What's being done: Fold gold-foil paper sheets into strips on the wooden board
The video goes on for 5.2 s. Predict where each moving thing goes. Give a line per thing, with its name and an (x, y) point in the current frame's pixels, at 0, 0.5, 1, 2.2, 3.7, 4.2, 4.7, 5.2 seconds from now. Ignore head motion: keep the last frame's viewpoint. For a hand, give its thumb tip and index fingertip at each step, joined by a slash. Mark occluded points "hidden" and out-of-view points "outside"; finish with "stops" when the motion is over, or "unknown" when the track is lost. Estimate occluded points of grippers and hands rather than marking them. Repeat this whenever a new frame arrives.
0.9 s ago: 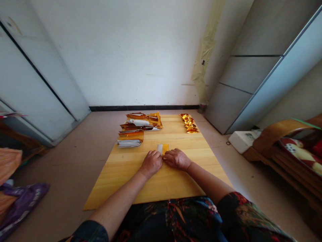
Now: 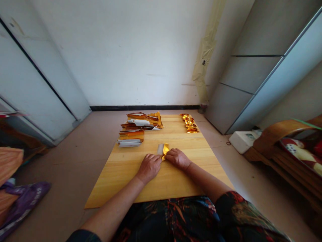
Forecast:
left hand: (160, 163)/(162, 162) (158, 163)/(163, 161) (157, 163)/(163, 163) (157, 165)/(165, 159) (159, 164)/(165, 160) (158, 164)/(165, 160) (162, 162)/(166, 160) (155, 156)/(159, 157)
right hand: (166, 159)/(166, 159) (165, 156)/(165, 157) (164, 155)/(165, 156) (164, 154)/(165, 155) (170, 154)/(167, 153) (167, 157)/(166, 153) (168, 149)/(166, 141) (171, 152)/(170, 150)

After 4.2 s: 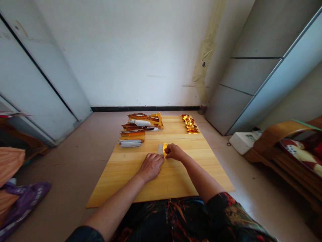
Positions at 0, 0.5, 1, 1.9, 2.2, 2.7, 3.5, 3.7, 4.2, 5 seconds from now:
left hand: (159, 164)/(166, 160) (163, 162)/(166, 160) (156, 156)/(159, 157) (156, 162)/(162, 157) (159, 162)/(162, 159) (158, 160)/(162, 158) (161, 160)/(165, 157) stops
right hand: (168, 157)/(166, 153) (168, 150)/(166, 142) (171, 152)/(170, 151) (167, 152)/(168, 142) (170, 153)/(167, 147) (173, 156)/(167, 154) (170, 153)/(168, 153) stops

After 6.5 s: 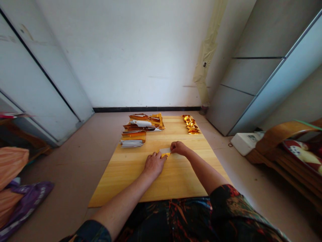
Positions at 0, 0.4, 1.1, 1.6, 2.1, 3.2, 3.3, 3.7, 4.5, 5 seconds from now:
left hand: (163, 160)/(167, 156) (163, 161)/(167, 156) (162, 161)/(167, 158) (162, 161)/(165, 159) (162, 160)/(167, 157) (161, 159)/(166, 157) (159, 157)/(164, 157) (161, 157)/(163, 156) (160, 154)/(164, 154) (161, 154)/(163, 153)
right hand: (173, 152)/(171, 151) (170, 153)/(168, 153) (170, 157)/(167, 155) (169, 159)/(167, 155) (171, 155)/(167, 154) (173, 149)/(167, 147) (171, 151)/(166, 149) (168, 153)/(165, 147) (169, 154)/(166, 153) (170, 155)/(168, 151)

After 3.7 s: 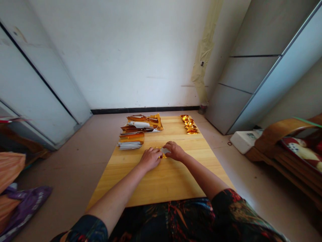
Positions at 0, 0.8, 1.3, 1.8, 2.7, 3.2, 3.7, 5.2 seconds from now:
right hand: (167, 154)/(163, 148) (167, 155)/(165, 154) (169, 156)/(167, 152) (168, 155)/(166, 153) (166, 155)/(166, 156) (165, 155)/(164, 155) (164, 155)/(164, 156) (167, 160)/(164, 157)

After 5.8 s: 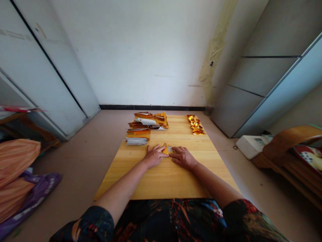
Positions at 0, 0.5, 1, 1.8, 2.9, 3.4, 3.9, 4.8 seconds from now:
left hand: (160, 157)/(168, 157) (160, 158)/(168, 154) (161, 158)/(169, 153) (164, 160)/(169, 154) (164, 160)/(169, 154) (164, 160)/(169, 154) (167, 158)/(171, 154) (163, 158)/(168, 158)
right hand: (173, 159)/(169, 155) (172, 159)/(169, 155) (173, 159)/(169, 155) (175, 151)/(175, 150) (171, 155)/(172, 154) (171, 155)/(173, 154) (177, 151)/(175, 150) (172, 158)/(174, 159)

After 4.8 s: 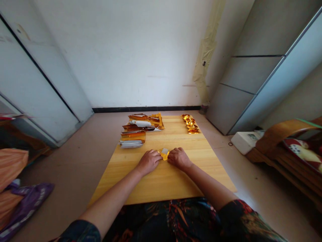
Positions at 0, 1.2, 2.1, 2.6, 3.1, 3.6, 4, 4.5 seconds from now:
left hand: (159, 160)/(164, 160) (159, 158)/(161, 157) (160, 156)/(161, 157) (158, 154)/(163, 154) (159, 152)/(162, 150) (161, 149)/(162, 149) stops
right hand: (168, 160)/(170, 160) (165, 159)/(167, 161) (170, 156)/(170, 158) (171, 154)/(172, 155) (171, 152)/(171, 153) stops

